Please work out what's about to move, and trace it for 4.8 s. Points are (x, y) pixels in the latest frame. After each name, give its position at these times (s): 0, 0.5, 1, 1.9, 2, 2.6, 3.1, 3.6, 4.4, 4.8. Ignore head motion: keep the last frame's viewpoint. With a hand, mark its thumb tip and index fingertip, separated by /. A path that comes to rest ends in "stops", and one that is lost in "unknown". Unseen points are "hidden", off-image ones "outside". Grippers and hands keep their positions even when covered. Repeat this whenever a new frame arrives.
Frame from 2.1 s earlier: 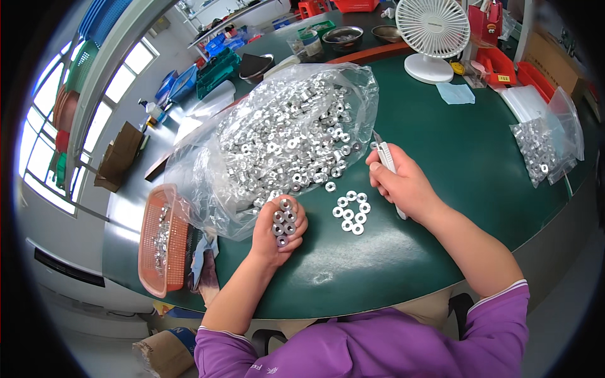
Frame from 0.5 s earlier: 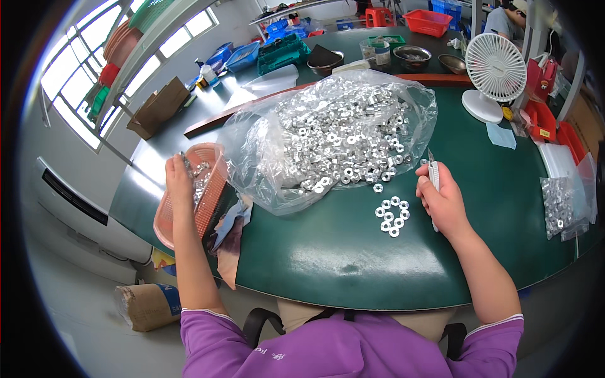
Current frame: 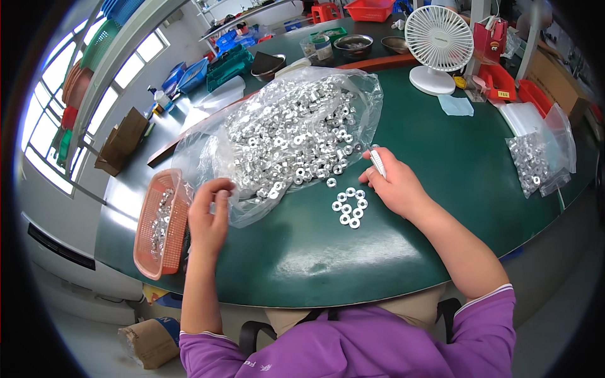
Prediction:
white utility knife: (379, 165) (358, 189) (377, 164) (381, 168) (381, 168) (381, 165) (379, 166) (366, 189) (378, 167) (378, 175)
bunch of silver washers: hidden (329, 216) (345, 228) (285, 222) (286, 222) (278, 216) hidden hidden hidden hidden
bunch of silver washers: hidden (357, 221) (357, 221) (357, 221) (357, 221) (357, 221) (357, 221) (357, 221) (289, 222) (272, 221)
left hand: (221, 194)/(223, 184) (325, 225)/(331, 187) (355, 239)/(347, 218) (270, 190)/(292, 203) (270, 190)/(293, 203) (259, 188)/(279, 194) (145, 214)/(143, 228) (325, 254)/(310, 210) (283, 190)/(295, 209) (270, 190)/(287, 211)
right hand: (370, 170)/(368, 157) (350, 196)/(342, 176) (366, 167)/(361, 155) (369, 172)/(363, 157) (369, 172)/(363, 158) (368, 169)/(362, 154) (376, 174)/(372, 163) (358, 196)/(350, 187) (368, 173)/(362, 163) (367, 181)/(359, 171)

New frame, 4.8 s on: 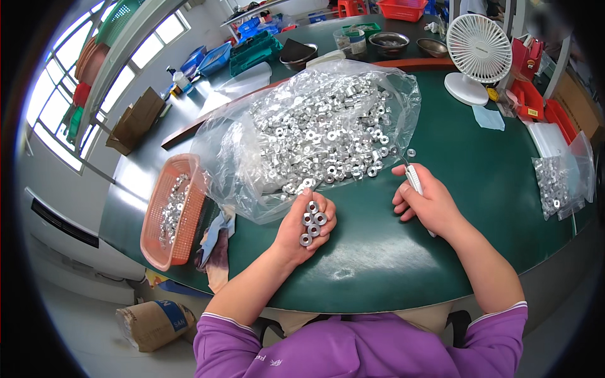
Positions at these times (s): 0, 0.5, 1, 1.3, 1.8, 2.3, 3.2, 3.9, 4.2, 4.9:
white utility knife: (415, 181) (418, 180) (421, 175) (415, 167) (394, 161) (385, 196) (404, 181) (406, 177) (407, 179) (411, 175)
bunch of silver washers: (313, 224) (310, 221) (184, 193) hidden hidden hidden hidden hidden hidden hidden
left hand: (302, 185)/(319, 209) (307, 185)/(322, 211) (174, 169)/(187, 176) (159, 187)/(153, 186) (361, 181)/(354, 147) (379, 241)/(365, 190) (367, 240)/(351, 191) (366, 236)/(359, 186) (354, 219)/(353, 190) (342, 224)/(339, 184)
right hand: (403, 187)/(395, 174) (405, 186)/(398, 173) (410, 178)/(403, 165) (404, 169)/(397, 158) (382, 163)/(377, 152) (373, 200)/(367, 182) (390, 174)/(380, 166) (395, 168)/(384, 163) (393, 172)/(384, 166) (399, 175)/(392, 170)

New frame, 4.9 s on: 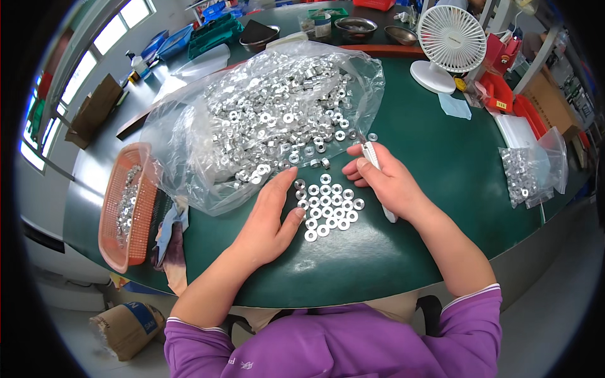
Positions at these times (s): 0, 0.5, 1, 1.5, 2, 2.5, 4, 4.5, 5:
white utility knife: (372, 161) (371, 165) (379, 151) (384, 142) (340, 178) (315, 199) (367, 147) (361, 152) (362, 147)
single silver washer: hidden hidden hidden (297, 203) (287, 186) (291, 196) (274, 198) hidden hidden
left hand: (299, 212)/(295, 170) (300, 216)/(283, 164) (281, 200)/(288, 196) (286, 217)/(288, 211) (285, 197)/(286, 174) (289, 204)/(286, 185) (272, 206)/(273, 189) (281, 226)/(298, 213) (249, 199)/(249, 176)
right hand: (359, 160)/(351, 156) (358, 169)/(354, 171) (363, 145)/(366, 159) (372, 135)/(367, 154) (342, 189)/(339, 167) (325, 207)/(314, 192) (385, 166)/(371, 142) (377, 167)/(368, 144) (374, 163)/(367, 140)

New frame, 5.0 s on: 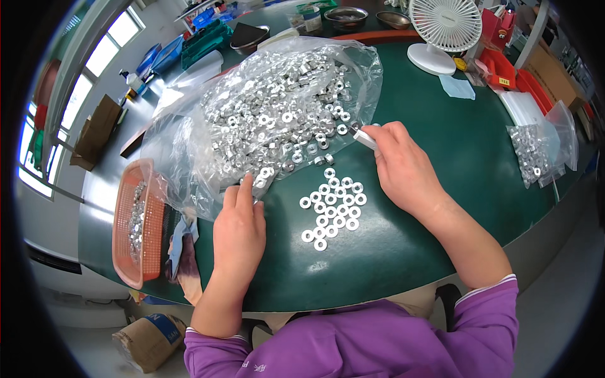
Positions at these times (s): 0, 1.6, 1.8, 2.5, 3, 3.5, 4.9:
white utility knife: (366, 140) (362, 157) (361, 153) (372, 157) (371, 162) (371, 162) (358, 158)
bunch of silver washers: hidden (319, 220) (321, 217) (270, 215) (277, 220) (273, 214) hidden
left hand: (256, 205)/(253, 181) (327, 231)/(312, 210) (323, 227)/(315, 215) (260, 185)/(277, 198) (265, 187)/(280, 202) (263, 185)/(276, 198) (244, 190)/(246, 181)
right hand: (380, 155)/(370, 132) (361, 163)/(356, 149) (363, 160)/(359, 148) (364, 160)/(361, 145) (357, 168)/(359, 151) (358, 168)/(359, 150) (360, 165)/(352, 149)

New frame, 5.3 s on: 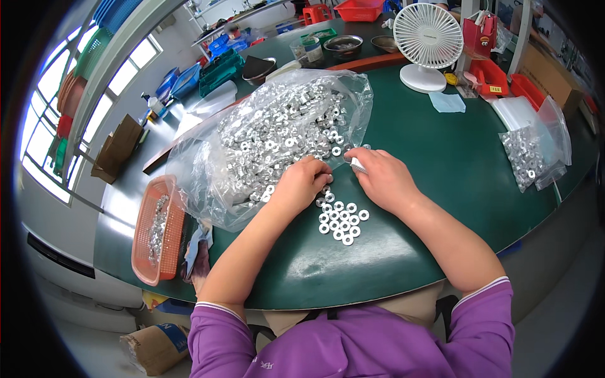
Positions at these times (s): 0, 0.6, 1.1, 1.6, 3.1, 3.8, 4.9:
white utility knife: (358, 165) (349, 174) (357, 168) (358, 167) (358, 179) (360, 174) (369, 155)
bunch of silver washers: hidden (325, 204) (323, 232) hidden (282, 223) (247, 216) hidden
left hand: (327, 180)/(327, 173) (317, 201)/(324, 167) (338, 255)/(329, 206) (327, 235)/(325, 221) (271, 196)/(286, 209) (227, 191)/(243, 201) (353, 257)/(351, 203)
right hand: (358, 172)/(350, 157) (351, 180)/(342, 165) (357, 172)/(351, 159) (358, 173)/(352, 160) (352, 185)/(348, 171) (354, 180)/(352, 167) (357, 162)/(353, 157)

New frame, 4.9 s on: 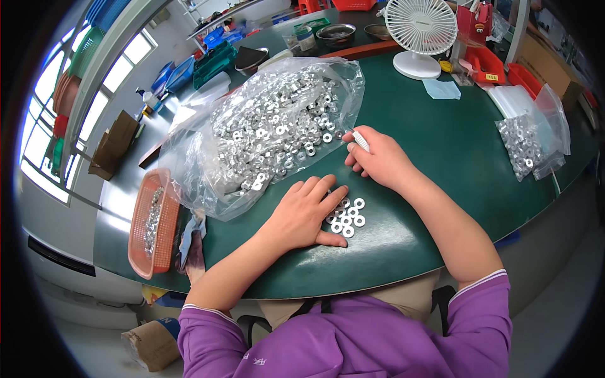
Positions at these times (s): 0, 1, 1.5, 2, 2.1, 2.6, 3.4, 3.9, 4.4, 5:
white utility knife: (361, 142) (357, 143) (357, 144) (357, 149) (357, 150) (357, 156) (357, 160) (356, 159) (355, 159) (357, 151)
bunch of silver washers: (336, 215) (321, 229) (319, 222) (327, 220) (323, 216) (271, 204) (275, 202) (276, 205) (272, 201) hidden
left hand: (345, 245)/(343, 190) (334, 234)/(328, 210) (332, 233)/(319, 205) (326, 226)/(320, 215) (323, 223)/(316, 213) (263, 180)/(279, 190) (265, 181)/(281, 189) (263, 182)/(282, 191) (263, 181)/(277, 187) (129, 215)/(128, 220)

